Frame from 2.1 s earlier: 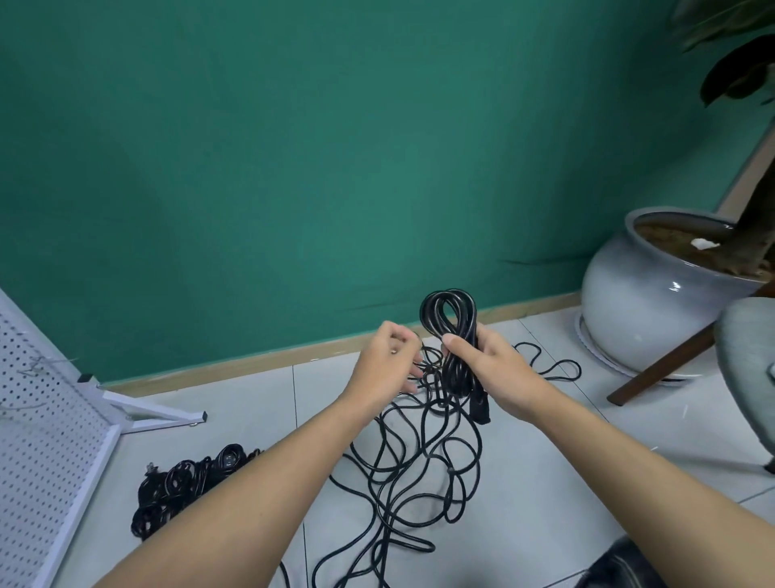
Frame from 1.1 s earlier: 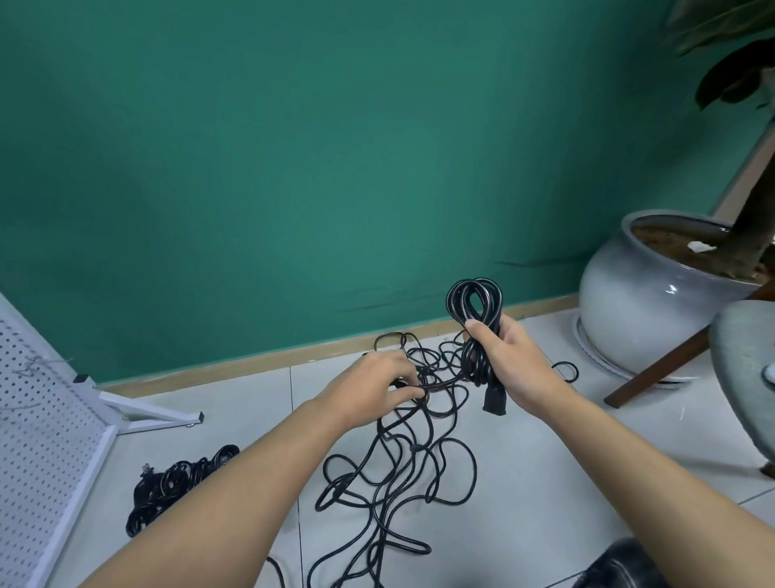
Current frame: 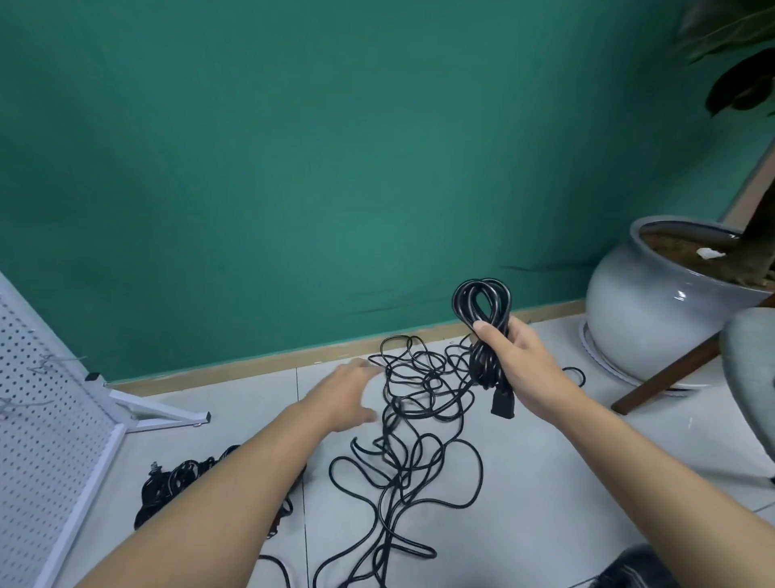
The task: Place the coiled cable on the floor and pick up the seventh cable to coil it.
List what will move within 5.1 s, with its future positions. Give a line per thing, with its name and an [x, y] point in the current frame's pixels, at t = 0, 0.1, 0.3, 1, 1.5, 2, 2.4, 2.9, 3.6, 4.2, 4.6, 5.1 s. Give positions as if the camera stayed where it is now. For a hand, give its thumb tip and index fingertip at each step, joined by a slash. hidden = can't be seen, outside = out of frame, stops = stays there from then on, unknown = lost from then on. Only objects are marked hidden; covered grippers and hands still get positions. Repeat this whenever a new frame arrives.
black power cable: [486, 332] [470, 335] [473, 331] [454, 359] [435, 381] [439, 389] [451, 365] [447, 356] [456, 351] [503, 322] [493, 327] [482, 329]
left hand: [376, 411]/[383, 369] [409, 416]/[421, 388] [438, 422]/[445, 408] [426, 338]/[416, 341] [425, 347]/[419, 348] [435, 358]/[410, 348] [404, 339]/[405, 343] [416, 320]/[412, 330] [438, 371]/[435, 358] [412, 433]/[384, 441] [378, 435]/[375, 404] [444, 388]/[442, 397]
right hand: [473, 322]/[474, 334] [459, 324]/[459, 336] [459, 318]/[461, 333] [444, 353]/[434, 346] [414, 375]/[417, 382] [428, 380]/[432, 395] [441, 354]/[432, 360] [432, 353]/[423, 346] [442, 349]/[434, 347] [488, 315]/[488, 319] [479, 322]/[475, 331] [466, 321]/[467, 325]

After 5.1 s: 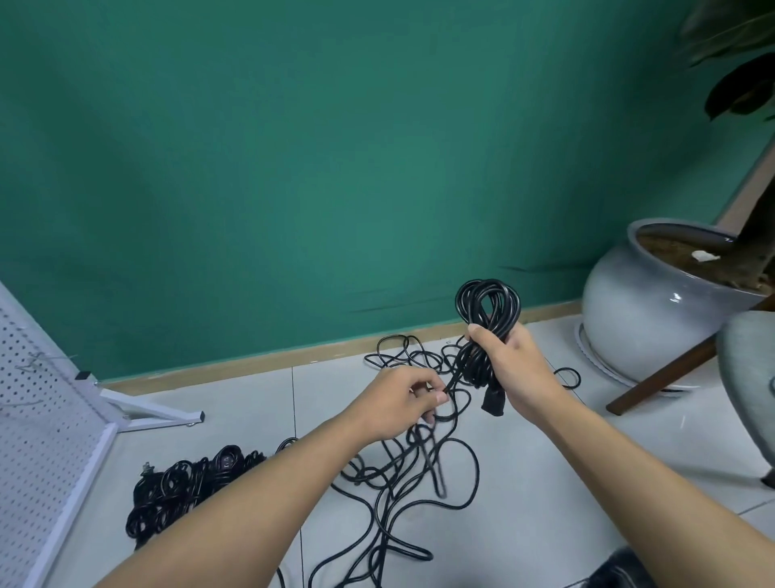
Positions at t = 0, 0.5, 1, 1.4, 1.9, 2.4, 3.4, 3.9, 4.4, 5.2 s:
black power cable: [483, 331] [479, 334] [460, 376] [446, 395] [439, 401] [430, 394] [472, 354] [480, 346] [477, 343] [484, 340]
left hand: [444, 391]/[442, 399] [438, 421]/[426, 430] [431, 364]/[414, 362] [427, 362]/[439, 337] [420, 369]/[424, 353] [420, 367]/[404, 368] [447, 395]/[396, 378] [418, 386]/[401, 380] [392, 373]/[388, 356] [354, 380]/[354, 394]
right hand: [467, 323]/[469, 327] [462, 323]/[460, 319] [440, 365]/[444, 373] [415, 371]/[419, 394] [414, 377]/[415, 397] [416, 412]/[416, 402] [460, 352]/[465, 365] [471, 342]/[475, 358] [466, 337]/[468, 355] [472, 334]/[475, 351]

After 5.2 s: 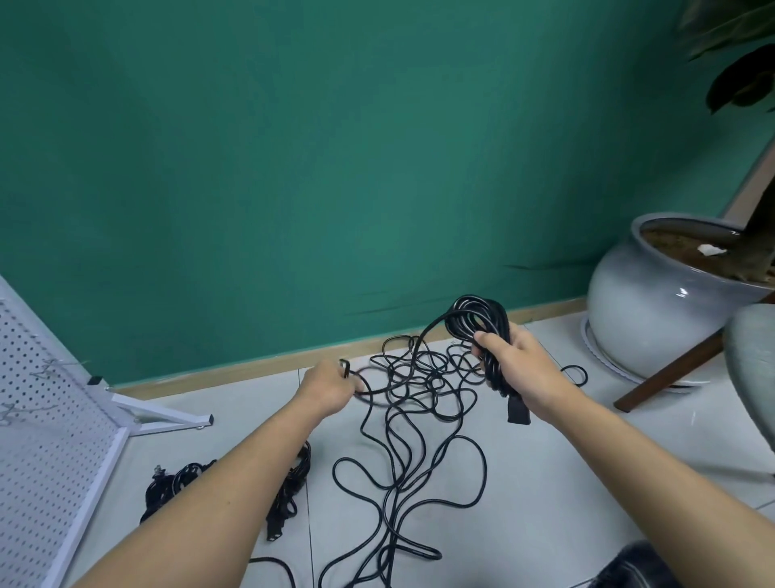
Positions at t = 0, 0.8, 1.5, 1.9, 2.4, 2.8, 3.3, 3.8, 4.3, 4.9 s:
black power cable: [487, 338] [468, 341] [450, 354] [449, 362] [478, 341] [484, 341] [464, 373] [456, 389] [443, 409] [438, 407]
left hand: [359, 380]/[360, 394] [412, 340]/[413, 356] [409, 327]/[410, 344] [415, 337]/[415, 358] [441, 391]/[439, 416] [453, 411]/[439, 438] [437, 390]/[439, 323] [425, 397]/[429, 356] [412, 406]/[397, 388] [423, 380]/[431, 371]
right hand: [475, 333]/[478, 350] [455, 335]/[457, 349] [433, 356]/[431, 354] [433, 368]/[430, 358] [457, 346]/[461, 347] [466, 346]/[469, 347] [453, 375]/[453, 373] [433, 391]/[437, 389] [412, 398]/[418, 410] [435, 417]/[442, 422]

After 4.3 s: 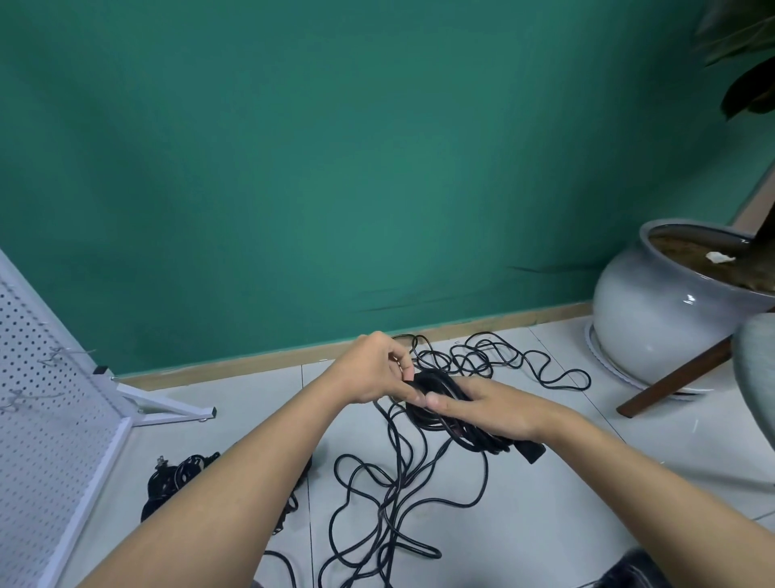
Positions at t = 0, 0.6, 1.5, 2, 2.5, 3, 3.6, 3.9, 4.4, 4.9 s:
black power cable: [451, 409] [446, 407] [453, 374] [468, 357] [459, 358] [459, 357] [485, 338] [485, 349] [453, 371] [452, 383]
left hand: [420, 404]/[405, 386] [431, 379]/[439, 370] [413, 353]/[410, 358] [409, 354]/[410, 358] [423, 348]/[424, 348] [425, 347]/[425, 347] [454, 453]/[446, 455] [436, 387]/[424, 388] [440, 343]/[426, 347] [432, 349]/[443, 336]
right hand: [421, 396]/[425, 409] [442, 416]/[449, 422] [445, 370]/[455, 385] [460, 347]/[462, 362] [448, 349]/[442, 346] [444, 347]/[440, 346] [470, 323]/[466, 319] [465, 339]/[463, 328] [427, 353]/[419, 352] [438, 379]/[437, 383]

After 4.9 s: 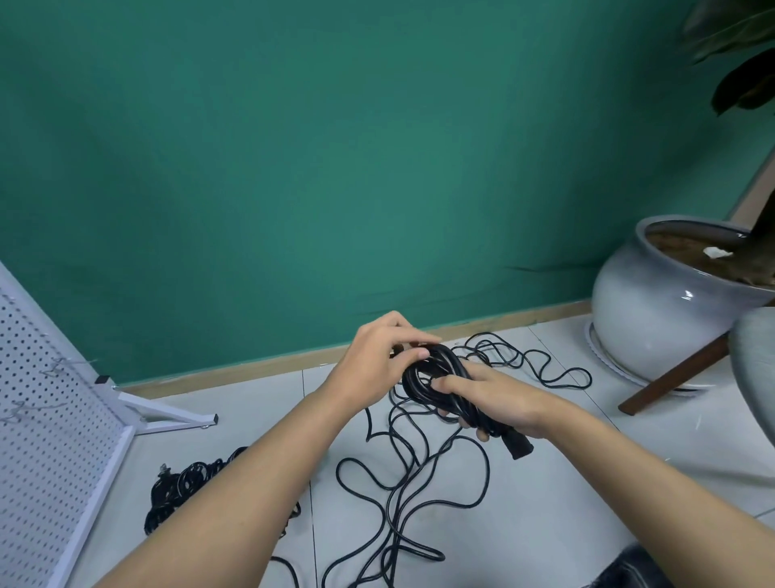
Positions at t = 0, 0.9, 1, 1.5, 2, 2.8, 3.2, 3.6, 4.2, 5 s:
black power cable: [448, 384] [454, 347] [454, 347] [464, 343] [484, 337] [449, 380] [449, 396] [446, 405] [442, 418] [447, 340]
left hand: [427, 351]/[438, 337] [414, 321]/[414, 324] [413, 324]/[413, 326] [439, 399]/[445, 383] [433, 429]/[433, 430] [437, 357]/[418, 353] [444, 373]/[455, 351] [436, 378]/[449, 369] [435, 380]/[415, 367] [423, 362]/[427, 388]
right hand: [434, 380]/[433, 385] [435, 352]/[432, 323] [434, 354]/[432, 324] [442, 338]/[458, 320] [464, 329]/[474, 312] [420, 373]/[419, 361] [437, 411]/[441, 407] [440, 428]/[445, 396] [434, 425]/[438, 427] [437, 360]/[453, 345]

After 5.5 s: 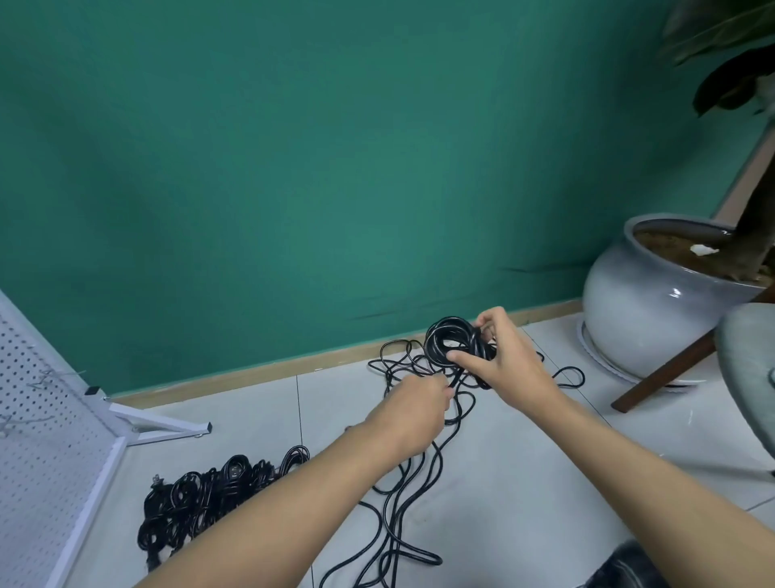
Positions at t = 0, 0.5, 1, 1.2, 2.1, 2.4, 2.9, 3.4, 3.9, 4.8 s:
black power cable: [460, 348] [430, 392] [399, 413] [399, 417] [406, 400] [419, 359] [431, 327] [458, 332] [417, 393] [425, 360]
left hand: [446, 384]/[439, 404] [426, 366]/[428, 368] [410, 381]/[408, 377] [406, 387]/[394, 378] [407, 360]/[389, 364] [378, 356]/[393, 344] [422, 370]/[436, 381] [428, 362]/[419, 385] [413, 356]/[412, 358] [374, 360]/[388, 366]
right hand: [446, 355]/[476, 331] [427, 386]/[431, 374] [394, 432]/[390, 395] [396, 451]/[406, 393] [398, 427]/[406, 376] [419, 388]/[437, 344] [423, 348]/[448, 314] [455, 350]/[475, 325] [413, 419]/[402, 378] [432, 365]/[426, 318]

